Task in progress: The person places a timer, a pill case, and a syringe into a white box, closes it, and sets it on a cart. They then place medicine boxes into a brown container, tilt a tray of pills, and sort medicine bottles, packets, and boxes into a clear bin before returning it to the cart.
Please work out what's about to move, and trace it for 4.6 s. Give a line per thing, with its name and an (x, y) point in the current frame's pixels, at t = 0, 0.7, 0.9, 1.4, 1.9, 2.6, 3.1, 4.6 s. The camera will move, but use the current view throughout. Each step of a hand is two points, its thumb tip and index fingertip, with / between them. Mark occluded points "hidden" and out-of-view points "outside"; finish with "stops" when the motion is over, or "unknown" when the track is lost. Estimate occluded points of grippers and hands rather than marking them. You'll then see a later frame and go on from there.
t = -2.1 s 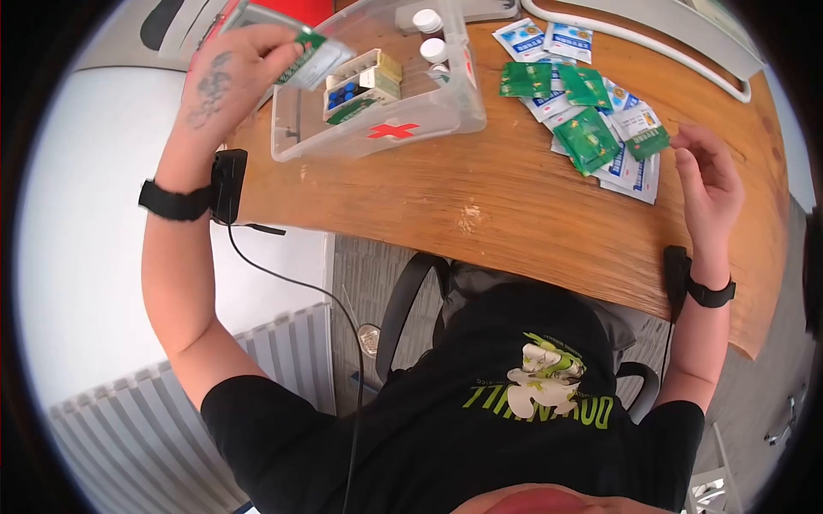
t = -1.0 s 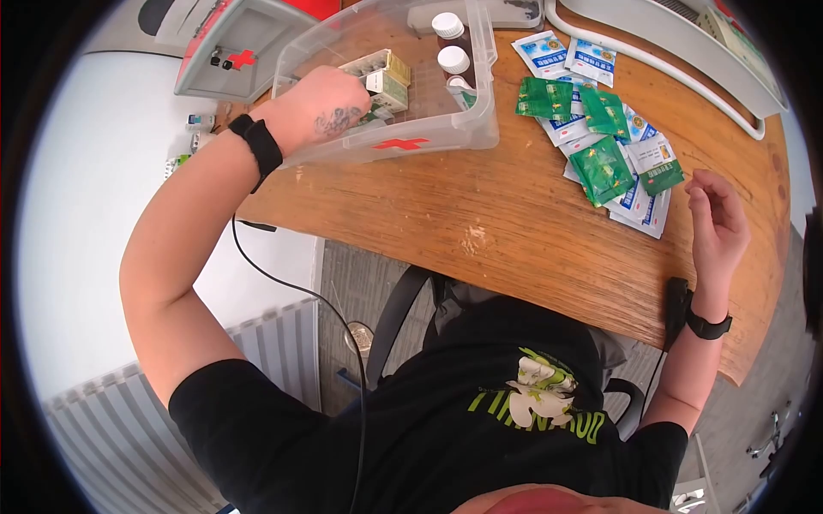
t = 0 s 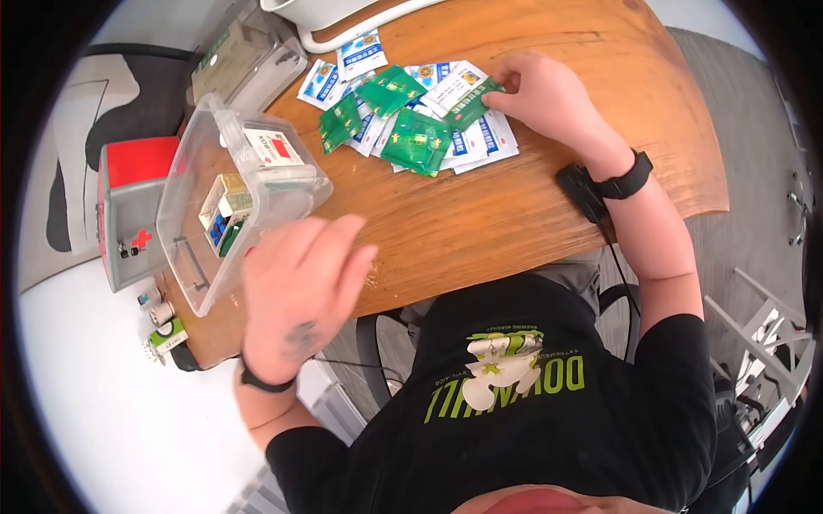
green and white medicine packet: (463, 95) (459, 93) (476, 80) (469, 128) (454, 132) (169, 222) (220, 252) (224, 241)
left hand: (360, 252)/(354, 227) (460, 139)/(459, 118) (455, 113)/(463, 74) (464, 134)/(472, 103) (447, 143)/(439, 114) (150, 244)/(146, 238) (211, 257)/(201, 256) (296, 262)/(284, 231)
right hand: (490, 96)/(504, 83) (495, 89)/(500, 89) (503, 83)/(506, 76) (502, 133)/(501, 118) (481, 145)/(480, 121) (482, 118)/(468, 101) (488, 103)/(475, 89) (478, 114)/(474, 99)

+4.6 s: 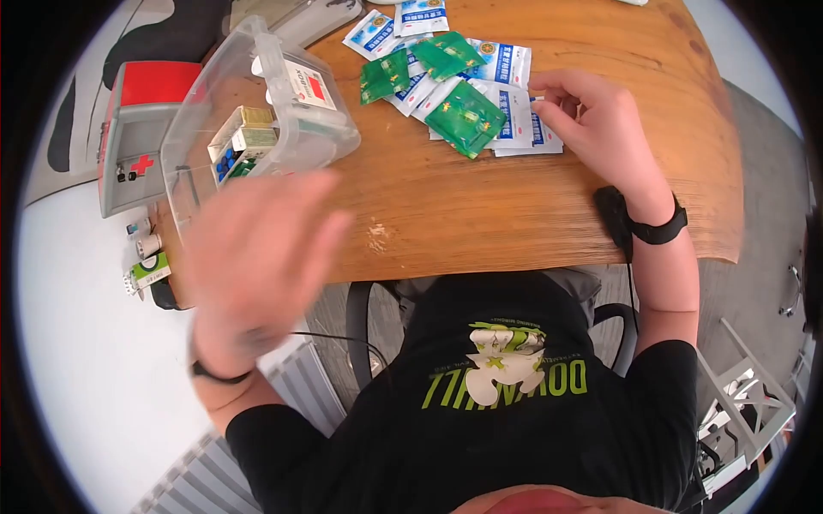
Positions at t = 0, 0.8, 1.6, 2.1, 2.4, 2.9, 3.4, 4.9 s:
green foil medicine packet: (465, 118) (460, 123) (499, 120) (489, 137) (484, 147) (494, 139) (173, 165) (236, 179)
left hand: (322, 210)/(320, 170) (450, 129)/(455, 96) (483, 123)/(471, 90) (460, 125)/(455, 114) (469, 129)/(466, 117) (475, 146)/(467, 129) (146, 182)/(141, 175) (195, 123)/(191, 115)
right hand: (540, 103)/(539, 88) (543, 99)/(535, 82) (539, 113)/(538, 106) (529, 127)/(526, 127) (520, 151)/(519, 144) (532, 129)/(529, 122) (551, 102)/(540, 88) (556, 96)/(547, 85)

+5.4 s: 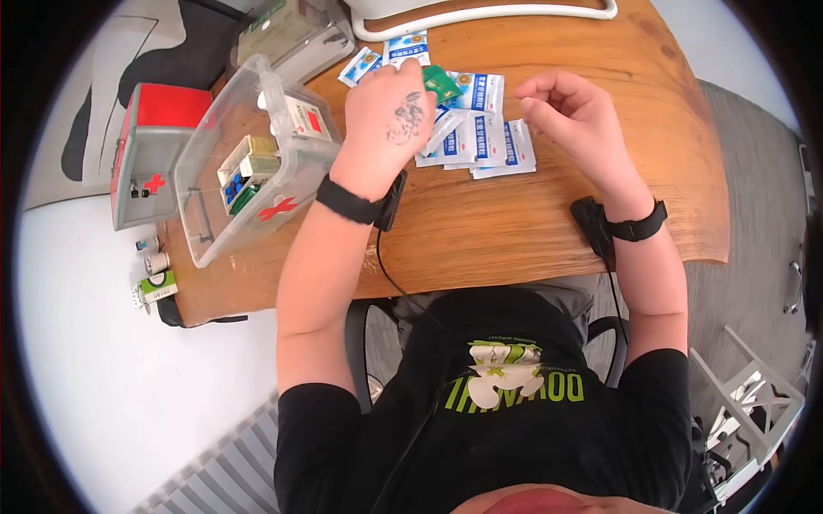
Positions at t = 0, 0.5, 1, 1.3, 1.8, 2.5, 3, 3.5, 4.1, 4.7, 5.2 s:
green foil medicine packet: (438, 85) (433, 81) (480, 118) (461, 105) (218, 199) (251, 196) hidden hidden hidden hidden hidden
green foil medicine packet: (373, 106) (373, 106) (373, 106) (373, 106) (373, 106) (373, 106) (373, 106) (373, 104) (374, 88) stops
left hand: (434, 98)/(418, 73) (432, 92)/(426, 50) (474, 119)/(475, 84) (407, 108)/(401, 92) (193, 205)/(192, 196) (235, 220)/(233, 220) (233, 161)/(231, 140) (410, 139)/(364, 108) (382, 105)/(375, 102) (379, 102)/(369, 98) (368, 98)/(362, 91)
right hand: (521, 104)/(515, 96) (515, 103)/(510, 92) (510, 117)/(507, 110) (519, 107)/(508, 101) (521, 100)/(508, 94) (529, 100)/(516, 92) (523, 102)/(511, 95) (520, 106)/(509, 99) (515, 111)/(503, 105) stops

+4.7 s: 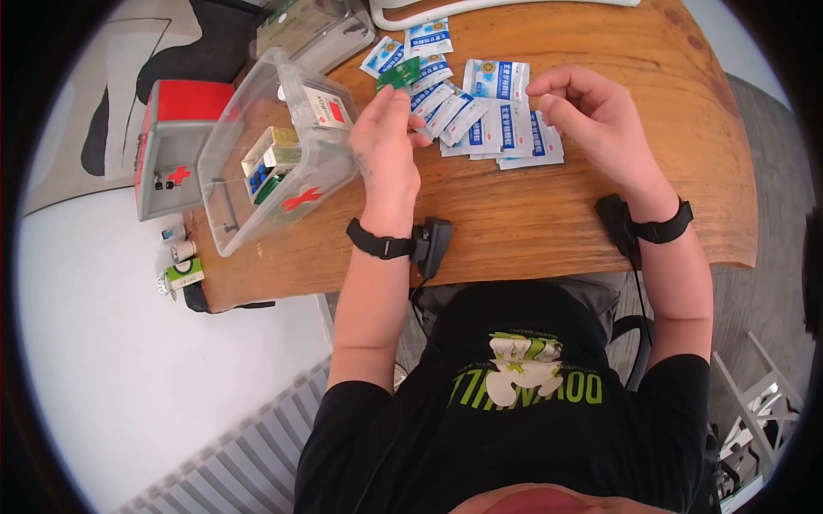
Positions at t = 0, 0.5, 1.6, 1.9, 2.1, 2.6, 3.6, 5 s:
green foil medicine packet: (399, 75) (394, 72) (523, 159) (225, 158) (230, 203) (272, 215) hidden (312, 245)
left hand: (400, 92)/(391, 87) (389, 88)/(383, 81) (476, 178)/(482, 151) (214, 170)/(202, 156) (217, 204)/(216, 196) (255, 212)/(255, 210) (283, 211)/(271, 197) (479, 267)/(491, 257)
right hand: (540, 101)/(527, 92) (537, 103)/(525, 94) (524, 164)/(516, 148) (539, 124)/(527, 109) (535, 123)/(525, 110) (543, 113)/(534, 104) (539, 99)/(535, 91) (512, 86)/(532, 74)

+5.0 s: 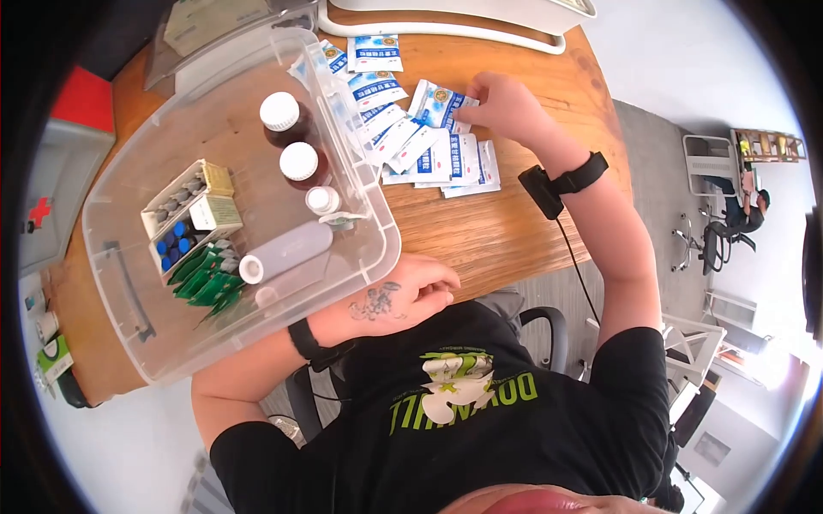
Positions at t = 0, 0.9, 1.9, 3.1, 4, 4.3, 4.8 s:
blue and white medicine sachet: (442, 107) (509, 111) (208, 148) (214, 170) (235, 157) stops
right hand: (457, 116)/(473, 107) (522, 104)/(525, 95) (220, 124)/(226, 115) (225, 171)/(229, 163) (193, 98)/(188, 98) (495, 127)/(494, 112) (493, 162)/(496, 165)

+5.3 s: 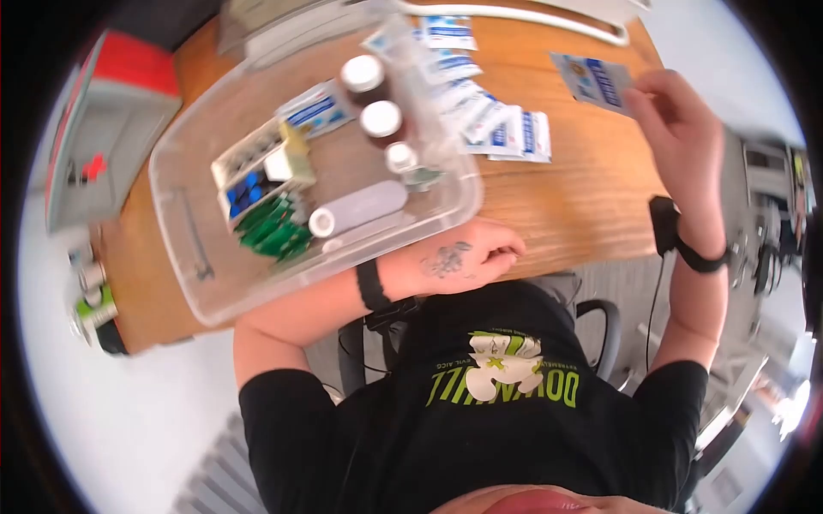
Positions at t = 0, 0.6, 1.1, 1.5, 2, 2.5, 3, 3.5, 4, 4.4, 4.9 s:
blue and white medicine sachet: (594, 82) (283, 125) (309, 112) (319, 113) (319, 113) (319, 113) (319, 113) (319, 113) hidden hidden hidden
blue and white medicine sachet: (532, 136) (532, 136) (532, 136) (532, 136) (532, 136) (549, 129) (457, 56) (305, 132) (318, 126) stops
right hand: (632, 92)/(637, 88) (264, 107)/(280, 94) (307, 103)/(310, 92) (284, 113)/(290, 97) (513, 44)/(533, 45) (567, 126)/(573, 128) (535, 29)/(535, 18) (332, 106)/(328, 90) (285, 98)/(285, 83) (524, 71)/(531, 74) (522, 132)/(531, 138)

